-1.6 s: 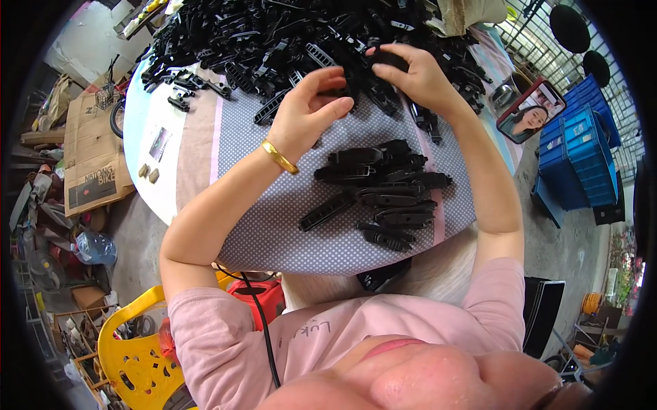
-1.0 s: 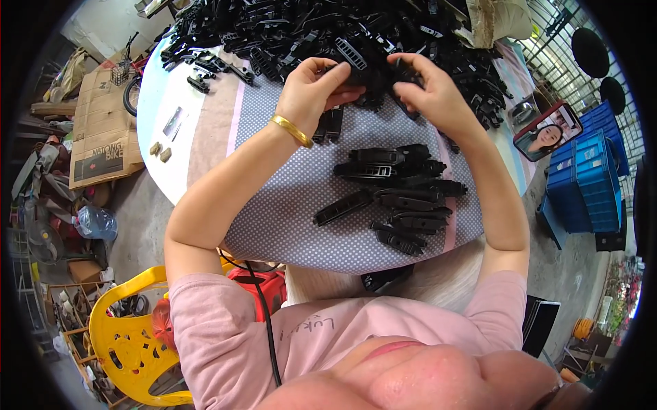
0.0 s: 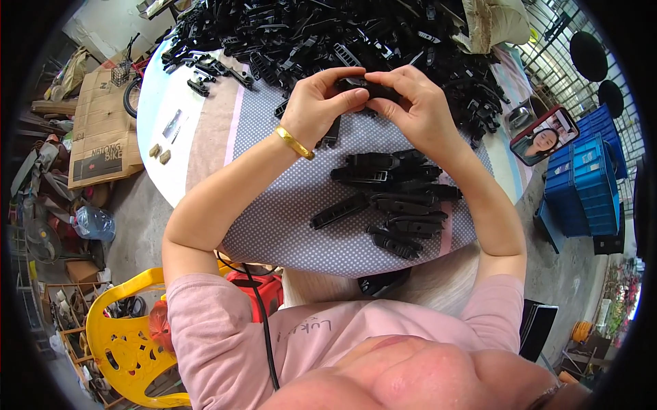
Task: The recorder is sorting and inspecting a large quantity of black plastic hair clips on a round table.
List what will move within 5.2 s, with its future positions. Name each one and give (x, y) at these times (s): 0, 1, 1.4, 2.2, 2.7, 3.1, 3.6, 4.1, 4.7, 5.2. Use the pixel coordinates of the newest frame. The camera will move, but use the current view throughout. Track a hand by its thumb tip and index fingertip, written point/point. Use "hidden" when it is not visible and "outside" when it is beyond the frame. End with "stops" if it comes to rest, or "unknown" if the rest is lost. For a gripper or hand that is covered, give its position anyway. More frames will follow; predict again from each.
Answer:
black hair clip toothed half: (364, 88) (404, 188) (420, 190) (420, 190) (420, 190) (420, 190) (420, 190) (420, 190) (420, 190) hidden
black hair clip curved cover: (374, 89) (409, 188) hidden hidden hidden hidden hidden hidden hidden hidden
black hair clip toothed half: hidden hidden (296, 101) (310, 65) (328, 62) (351, 80) (366, 102) (380, 101) (379, 98) (395, 195)
black hair clip curved cover: hidden hidden hidden hidden (434, 53) (394, 86) (374, 100) (384, 101) (383, 99) hidden
left hand: (362, 92)/(362, 75) (394, 194)/(425, 168) (378, 146)/(382, 119) (310, 79)/(308, 56) (340, 72)/(344, 55) (341, 69)/(361, 68) (349, 74)/(362, 95) (360, 113)/(370, 83) (372, 124)/(381, 88) (393, 209)/(428, 172)
right hand: (375, 104)/(373, 75) (433, 55)/(426, 42) (418, 67)/(409, 51) (426, 38)/(425, 33) (420, 53)/(423, 44) (398, 83)/(395, 53) (389, 113)/(377, 86) (381, 119)/(378, 80) (409, 88)/(398, 65) (423, 52)/(411, 37)

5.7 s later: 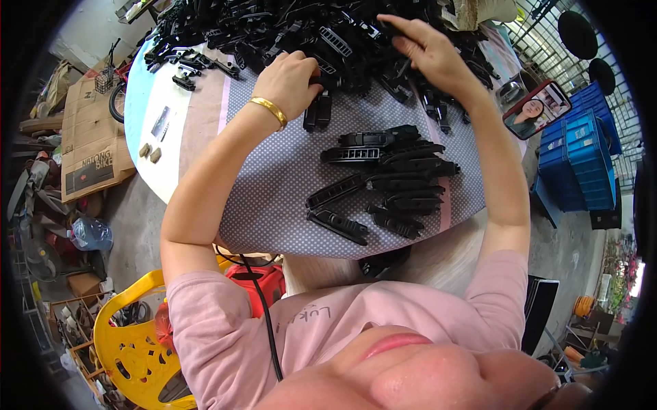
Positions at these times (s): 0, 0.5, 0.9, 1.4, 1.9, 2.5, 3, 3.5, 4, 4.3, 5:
black hair clip toothed half: (320, 78) (343, 71) (348, 73) (363, 74) (369, 77) (412, 174) (412, 166) hidden hidden hidden hidden
black hair clip curved cover: (390, 31) (360, 68) (357, 72) (373, 72) (379, 77) (421, 174) hidden hidden hidden hidden hidden
black hair clip toothed half: hidden hidden hidden hidden hidden (315, 107) (315, 107) (320, 97) (345, 75) (349, 58) (361, 82)
black hair clip curved cover: hidden hidden hidden hidden hidden hidden hidden (376, 48) (367, 77) (368, 63) (367, 80)
left hand: (316, 86)/(308, 72) (362, 91)/(342, 44) (346, 86)/(343, 49) (357, 81)/(356, 50) (364, 88)/(361, 59) (397, 177)/(420, 154) (339, 100)/(306, 85) (324, 100)/(319, 79) (334, 57)/(334, 55) (339, 58)/(350, 54) (336, 52)/(354, 75)
right hand: (398, 36)/(387, 15) (383, 76)/(363, 58) (376, 82)/(360, 62) (376, 88)/(374, 55) (378, 99)/(383, 65) (428, 32)/(424, 25) (391, 16)/(401, 10) (381, 62)/(381, 43) (370, 92)/(368, 67) (371, 84)/(375, 63) (382, 91)/(375, 66)

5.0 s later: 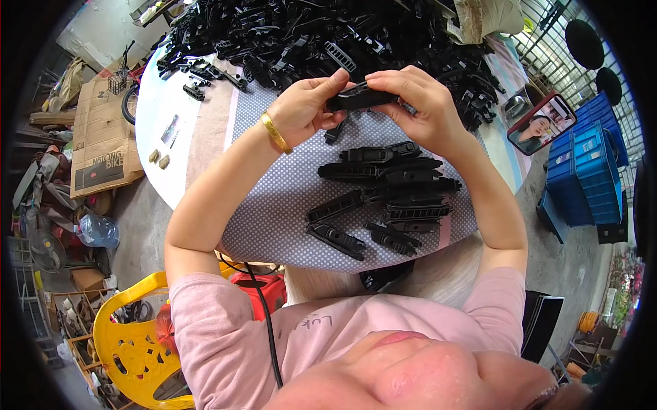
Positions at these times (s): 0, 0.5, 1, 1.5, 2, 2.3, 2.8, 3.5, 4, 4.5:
black hair clip toothed half: (359, 98) (359, 98) (368, 106) (375, 106) (403, 159) hidden hidden hidden hidden hidden
black hair clip curved cover: (365, 96) (363, 96) (372, 105) (379, 105) (407, 159) hidden hidden hidden hidden hidden
black hair clip toothed half: hidden hidden hidden hidden hidden (340, 109) (344, 101) (346, 96) (358, 82) (363, 84)
black hair clip curved cover: hidden hidden hidden hidden hidden (412, 23) (371, 103) (378, 83) (373, 86) (370, 83)
left hand: (336, 68)/(354, 90) (349, 81)/(355, 91) (357, 120)/(363, 86) (369, 127)/(375, 94) (377, 139)/(366, 116) (347, 121)/(326, 112) (342, 113)/(328, 100) (349, 87)/(350, 78) (355, 96)/(358, 71) (364, 97)/(358, 66)
right hand: (381, 107)/(373, 82) (382, 109)/(371, 89) (377, 123)/(374, 85) (390, 105)/(383, 79) (428, 21)/(429, 16) (420, 24)/(415, 16) (376, 104)/(365, 89) (396, 75)/(380, 73) (390, 79)/(380, 81) (384, 86)/(385, 83)

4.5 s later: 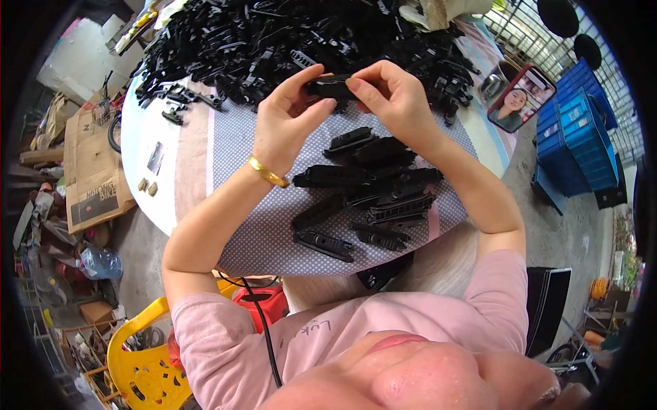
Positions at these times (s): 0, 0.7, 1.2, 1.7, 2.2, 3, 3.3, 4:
black hair clip toothed half: (328, 88) (344, 99) (338, 106) (369, 175) hidden hidden hidden hidden
black hair clip curved cover: (336, 86) (348, 98) (342, 106) (373, 175) hidden hidden hidden hidden
black hair clip toothed half: hidden hidden hidden hidden (331, 98) (328, 69) (329, 67) (335, 76)
black hair clip curved cover: hidden hidden hidden hidden (364, 46) (349, 46) (345, 68) (342, 75)
left hand: (331, 101)/(322, 71) (326, 113)/(327, 78) (336, 123)/(336, 97) (367, 189)/(380, 160) (319, 110)/(342, 93) (313, 67)/(321, 55) (314, 71)/(322, 55) (328, 83)/(323, 59)
right hand: (349, 87)/(352, 83) (346, 123)/(346, 87) (358, 109)/(352, 93) (392, 25)/(396, 19) (368, 49)/(371, 36) (366, 57)/(358, 40) (352, 83)/(348, 59) (350, 93)/(342, 66)

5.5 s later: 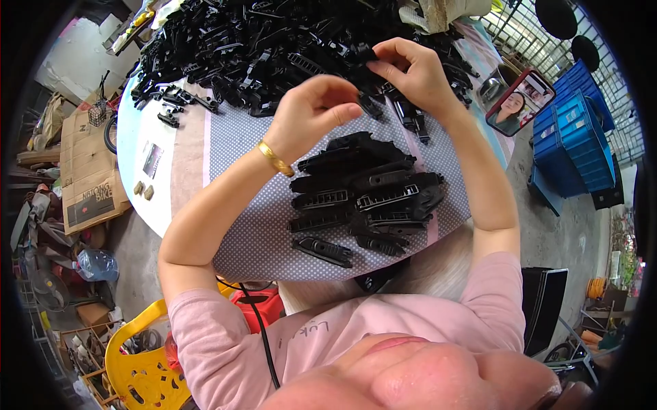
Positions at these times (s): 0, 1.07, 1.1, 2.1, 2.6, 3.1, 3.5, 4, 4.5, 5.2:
black hair clip toothed half: (368, 105) (342, 102) (344, 101) (325, 80) (341, 85) (346, 82) (339, 82) (375, 174) (369, 161) (376, 188)
black hair clip curved cover: (365, 53) (389, 14) (389, 20) (357, 64) (349, 85) (351, 81) (344, 82) (377, 172) (371, 159) hidden
black hair clip curved cover: hidden hidden hidden hidden hidden hidden hidden hidden (385, 1) (429, 96)
left hand: (362, 119)/(359, 102) (345, 113)/(352, 90) (344, 111)/(351, 90) (333, 90)/(328, 69) (337, 93)/(335, 69) (334, 92)/(335, 63) (338, 97)/(339, 67) (375, 192)/(394, 170) (373, 170)/(384, 159) (355, 109)/(367, 112)
right hand: (372, 70)/(374, 61) (373, 19)/(378, 8) (369, 27)/(375, 16) (360, 75)/(354, 50) (353, 96)/(340, 72) (350, 104)/(348, 63) (356, 102)/(351, 77) (392, 9)/(390, 2) (383, 4)/outside (428, 103)/(431, 86)

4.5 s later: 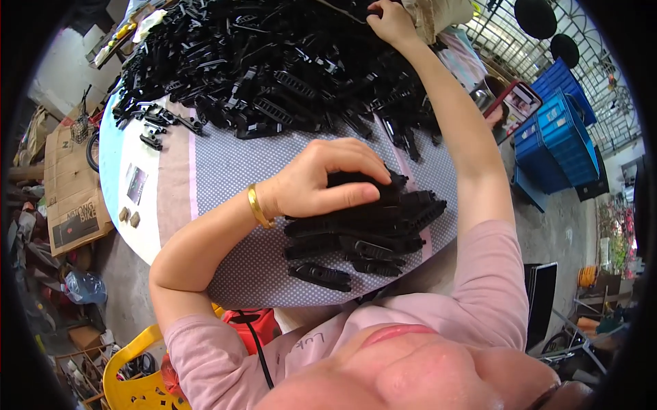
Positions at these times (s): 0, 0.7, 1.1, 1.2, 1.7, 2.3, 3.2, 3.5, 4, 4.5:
black hair clip toothed half: (364, 182) (373, 210) (373, 210) (373, 210) (373, 210) (373, 210) (373, 210) (373, 210) hidden hidden
black hair clip toothed half: hidden hidden (323, 102) (307, 100) (317, 102) (332, 107) (345, 108) (342, 107) (383, 203) hidden
black hair clip curved cover: (374, 12) (419, 111) (352, 94) (350, 92) (344, 100) (339, 107) (349, 108) (346, 107) (389, 204) hidden
left hand: (372, 195)/(382, 181) (349, 129)/(360, 131) (333, 120)/(324, 76) (322, 112)/(315, 84) (330, 116)/(321, 91) (318, 114)/(318, 89) (330, 119)/(332, 93) (335, 120)/(337, 93) (375, 213)/(391, 186) (361, 142)/(368, 138)
right hand: (372, 15)/(372, 1) (418, 118)/(421, 100) (346, 118)/(352, 112) (336, 112)/(339, 105) (355, 102)/(344, 82) (344, 120)/(339, 94) (344, 131)/(346, 99) (352, 128)/(348, 104) (383, 45)/(388, 37) (409, 72)/(407, 60)

